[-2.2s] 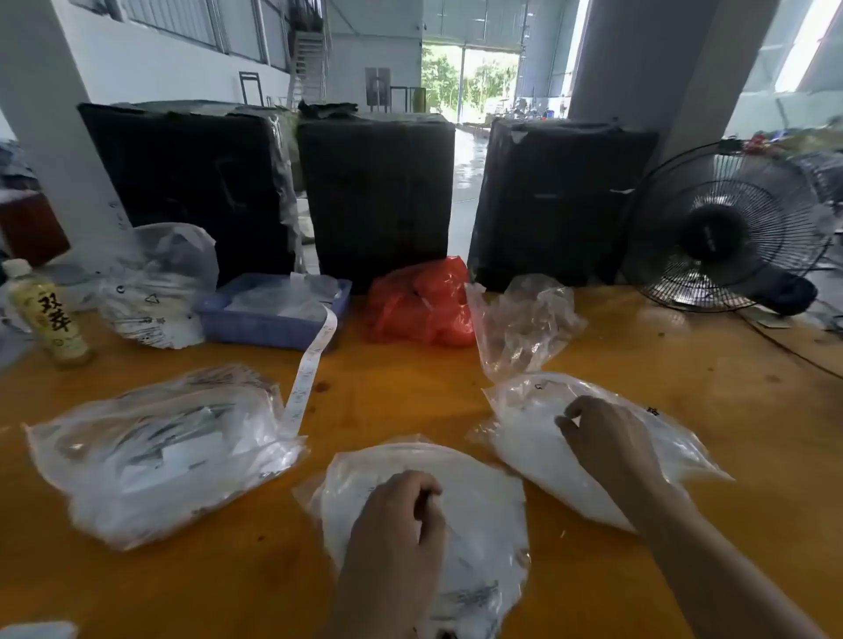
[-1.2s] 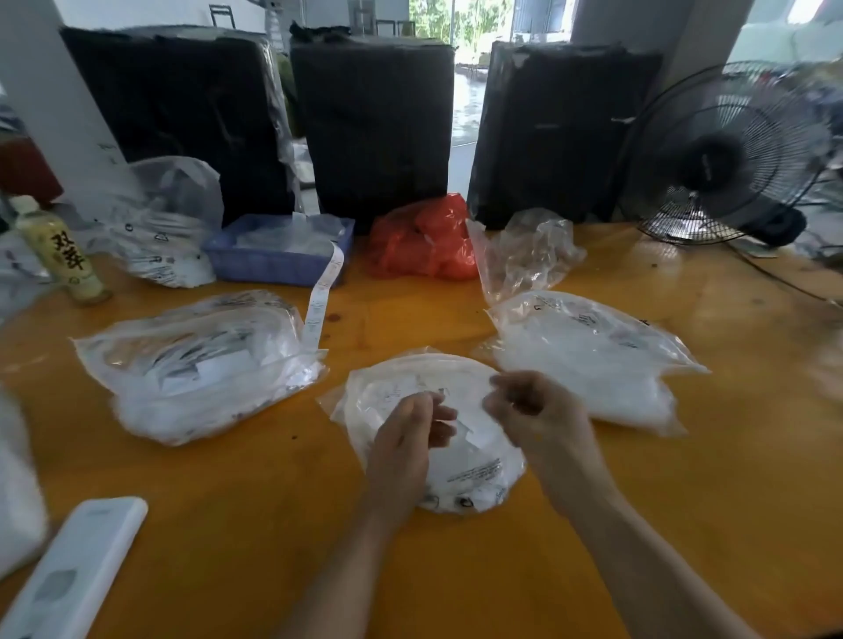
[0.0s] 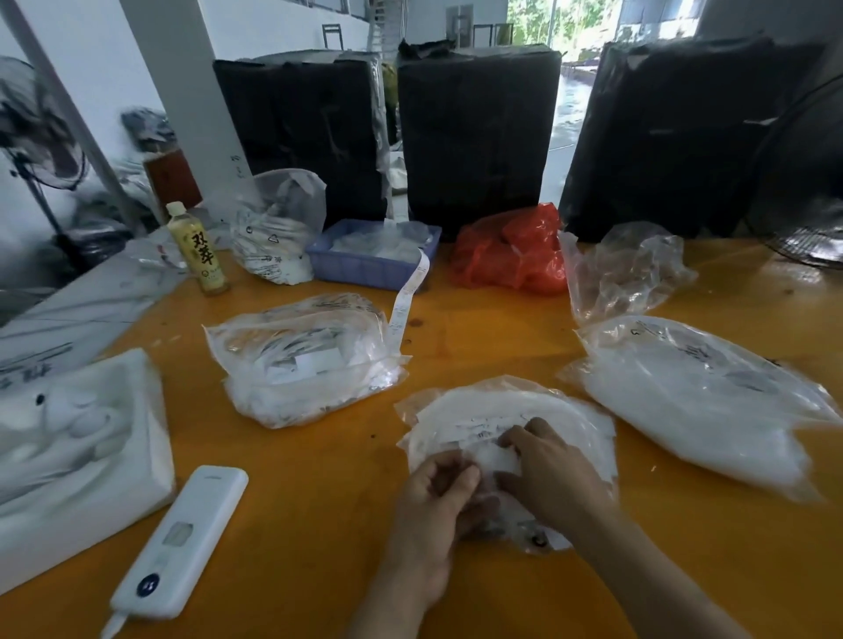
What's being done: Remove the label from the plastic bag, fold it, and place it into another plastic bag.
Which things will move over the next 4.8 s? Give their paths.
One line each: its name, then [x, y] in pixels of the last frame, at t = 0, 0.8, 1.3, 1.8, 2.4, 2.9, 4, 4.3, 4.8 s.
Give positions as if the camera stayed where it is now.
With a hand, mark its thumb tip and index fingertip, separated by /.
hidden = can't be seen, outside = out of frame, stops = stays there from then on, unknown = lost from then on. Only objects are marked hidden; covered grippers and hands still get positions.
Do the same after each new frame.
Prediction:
small clear plastic pouch: [477, 480] [482, 470] [497, 455] [505, 458] [504, 461] [500, 458] [502, 464] stops
white printed label: [501, 456] [531, 443] [540, 435] [546, 427] [549, 430] [543, 436] [537, 443] [535, 442] [528, 455]
left hand: [476, 474]/[473, 460] [482, 463]/[475, 449] [498, 453]/[498, 448] [505, 458]/[507, 449] [503, 456]/[506, 452] stops
right hand: [490, 463]/[497, 437] [535, 456]/[541, 437] [543, 433]/[544, 442] [546, 430]/[541, 428] [546, 432]/[546, 434] [540, 436]/[537, 437] [524, 435]/[526, 435] [525, 435]/[528, 434] [518, 454]/[523, 446]

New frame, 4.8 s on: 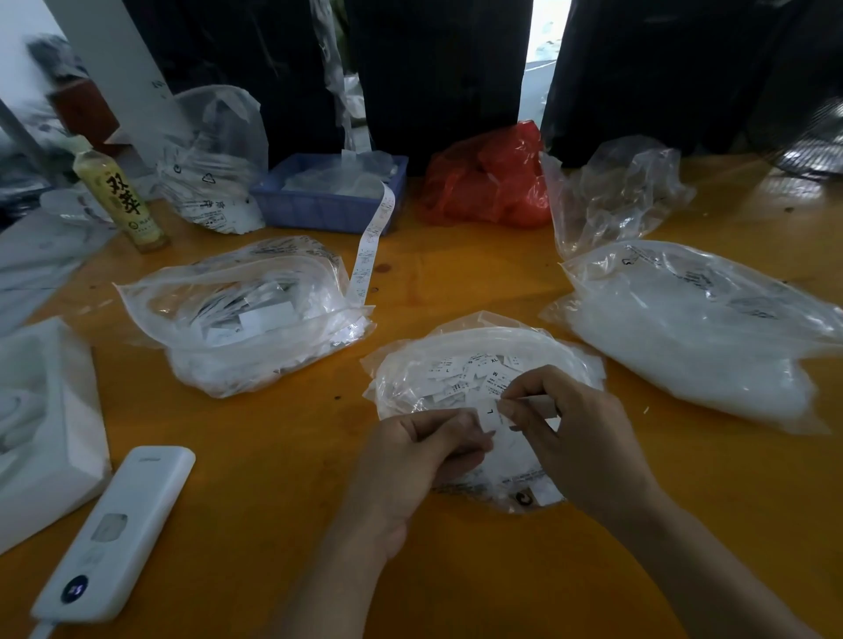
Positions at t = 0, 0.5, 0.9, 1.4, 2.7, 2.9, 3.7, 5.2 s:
white printed label: [508, 412] [507, 424] [487, 421] [473, 424] [265, 316] stops
small clear plastic pouch: hidden hidden hidden hidden hidden hidden [674, 320] [488, 414]
left hand: [474, 414]/[484, 407] [485, 417]/[486, 405] [488, 403]/[485, 394] [480, 394]/[476, 383] [362, 315]/[368, 306] [482, 379]/[492, 361] [496, 406]/[499, 387] [475, 405]/[473, 400]
right hand: [498, 410]/[503, 401] [490, 424]/[493, 422] [493, 397]/[501, 410] [488, 404]/[490, 389] [490, 404]/[489, 389] [491, 398]/[494, 406] [700, 317]/[699, 346] [499, 401]/[502, 409]

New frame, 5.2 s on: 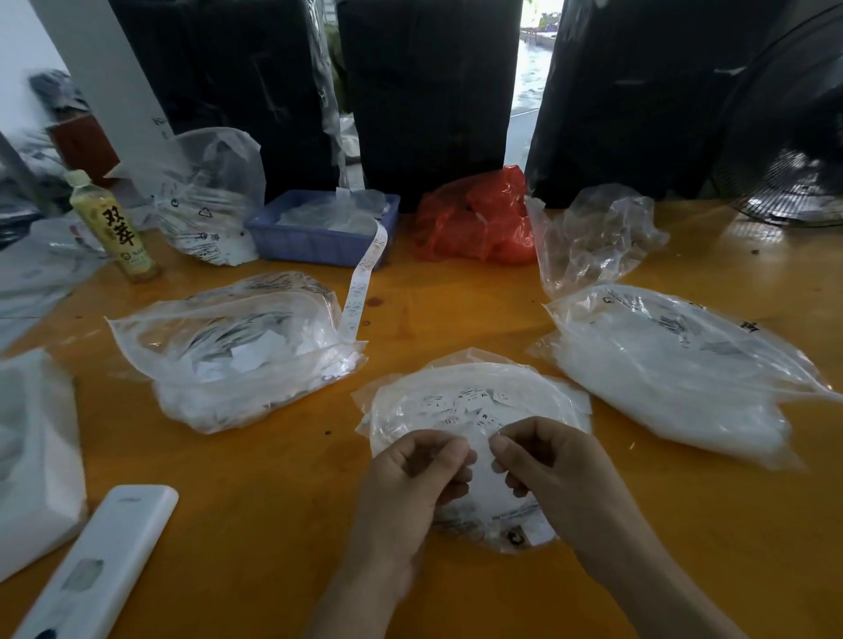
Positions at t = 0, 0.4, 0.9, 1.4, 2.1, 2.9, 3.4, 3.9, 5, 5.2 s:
small clear plastic pouch: [479, 452] [430, 451] [446, 455] [469, 449] [482, 453] [488, 468] [479, 460] [473, 460] [471, 452] [470, 450]
white printed label: hidden hidden [486, 427] [505, 418] [496, 402] [499, 433] [502, 432] [495, 430] [503, 431] [503, 435]
left hand: [467, 443]/[465, 437] [427, 426]/[418, 417] [454, 434]/[455, 429] [475, 437]/[472, 426] [498, 452]/[498, 444] [491, 453]/[495, 440] [478, 442]/[480, 429] [476, 452]/[469, 441] [480, 454]/[466, 427] [473, 443]/[458, 430]
right hand: [490, 438]/[493, 447] [486, 425]/[471, 404] [496, 406]/[496, 412] [505, 402]/[529, 438] [476, 412]/[469, 410] [497, 417]/[494, 435] [498, 420]/[493, 427] [493, 426]/[494, 442] [497, 427]/[495, 421] [494, 431]/[498, 428]

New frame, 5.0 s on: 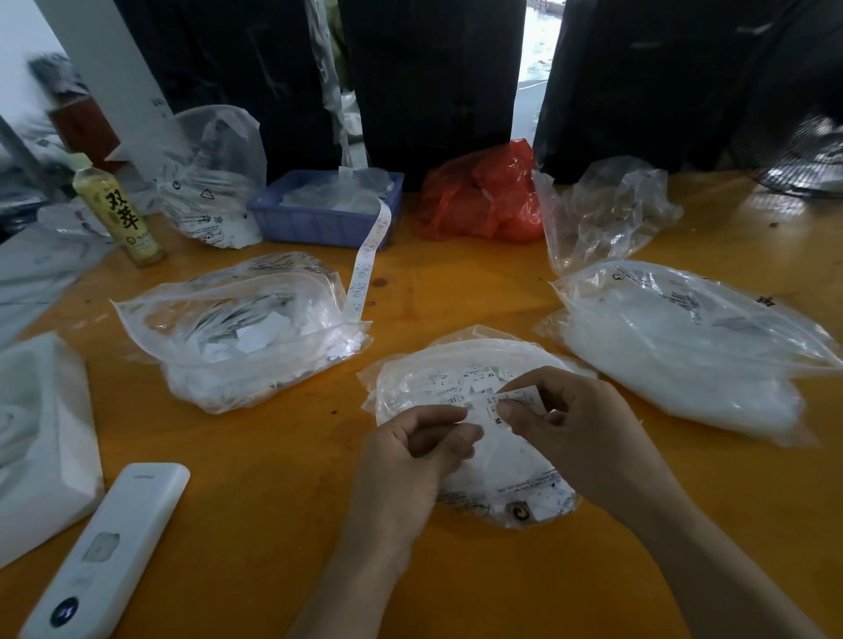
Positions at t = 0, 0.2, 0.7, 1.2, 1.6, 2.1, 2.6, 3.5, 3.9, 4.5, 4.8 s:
small clear plastic pouch: [474, 428] [474, 427] [473, 428] [471, 427] [466, 425] [249, 312] hidden hidden hidden hidden hidden
white printed label: [507, 407] [507, 411] [506, 420] [475, 426] [466, 425] [253, 310] [265, 332] stops
small clear plastic pouch: hidden hidden hidden hidden hidden hidden hidden [680, 298] [491, 430] [443, 427] [454, 437]
left hand: [483, 430]/[470, 404] [477, 420]/[462, 407] [476, 424]/[466, 407] [475, 410]/[463, 394] [469, 422]/[458, 401] [254, 312]/[237, 295] [451, 372]/[451, 356] [508, 394]/[517, 401] [478, 404]/[501, 412] [438, 413]/[440, 412] [448, 416]/[463, 416]
right hand: [501, 404]/[499, 398] [498, 408]/[502, 405] [492, 417]/[494, 418] [482, 415]/[477, 410] [493, 399]/[489, 397] [498, 415]/[489, 402] [501, 388]/[494, 383] [698, 284]/[693, 295] [506, 408]/[495, 437] [475, 427]/[470, 423] [465, 443]/[472, 411]

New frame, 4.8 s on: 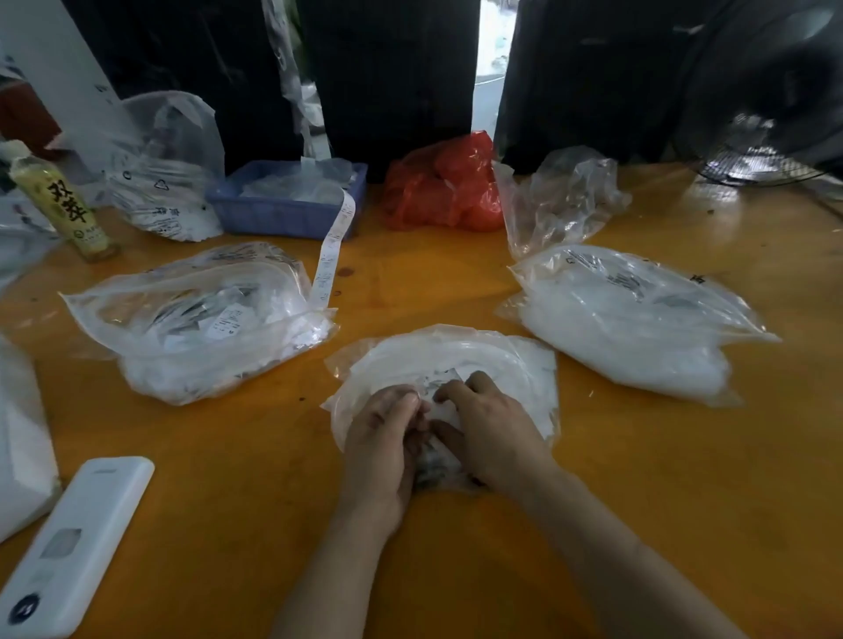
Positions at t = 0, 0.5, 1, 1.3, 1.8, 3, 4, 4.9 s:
small clear plastic pouch: [419, 412] [430, 412] [414, 414] [421, 425] [439, 422] [454, 407] [461, 433] hidden
white printed label: hidden [482, 402] [497, 400] [495, 399] [509, 386] [471, 400] [464, 437] [284, 352]
left hand: [413, 393]/[426, 391] [420, 390]/[439, 388] [423, 408]/[436, 403] [434, 411]/[446, 411] [426, 411]/[453, 408] [468, 418]/[470, 419] [444, 407]/[452, 388] [217, 317]/[218, 306]
right hand: [430, 418]/[436, 389] [470, 395]/[472, 394] [487, 406]/[494, 392] [487, 407]/[499, 370] [500, 393]/[508, 384] [474, 394]/[468, 381] [469, 412]/[460, 393] [472, 411]/[464, 399]

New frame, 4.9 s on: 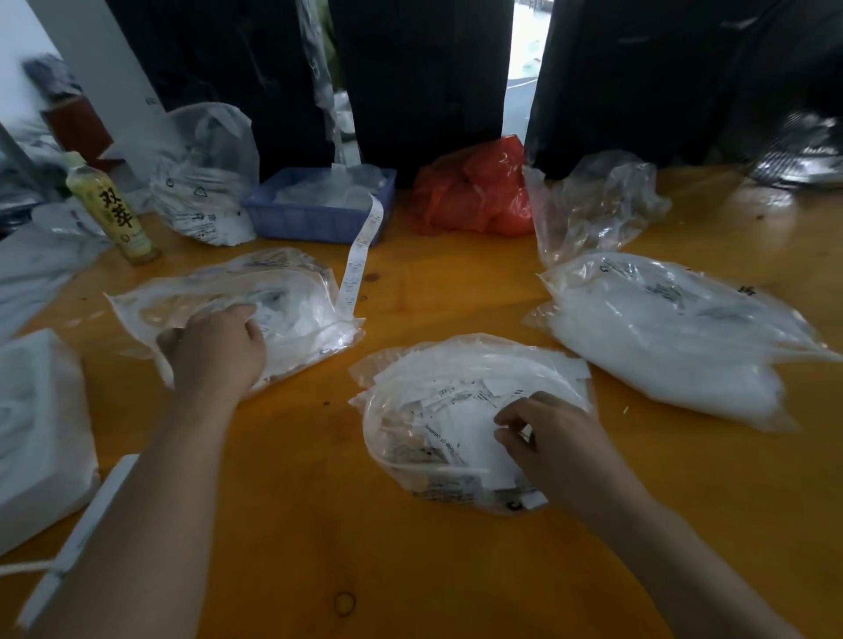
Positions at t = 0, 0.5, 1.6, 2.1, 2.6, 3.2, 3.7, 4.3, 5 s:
white printed label: [308, 359] [233, 319] stops
small clear plastic pouch: hidden hidden [668, 294] [467, 426] [447, 429] [453, 431] [456, 426] [463, 441] [458, 430]
white printed label: hidden hidden hidden hidden hidden hidden [500, 412] [518, 410] [510, 410]
left hand: [247, 321]/[248, 310] [490, 407]/[491, 385] [462, 416]/[468, 412] [448, 419]/[468, 415] [451, 413]/[456, 411] [452, 421]/[459, 415] [446, 417]/[456, 415] [459, 437]/[469, 431] [454, 419]/[461, 413]
right hand: [497, 425]/[489, 412] [497, 405]/[490, 406] [689, 283]/[674, 286] [481, 421]/[482, 440] [493, 439]/[494, 411] [502, 417]/[506, 423] [485, 413]/[489, 405] [508, 431]/[516, 415] [516, 430]/[522, 401]

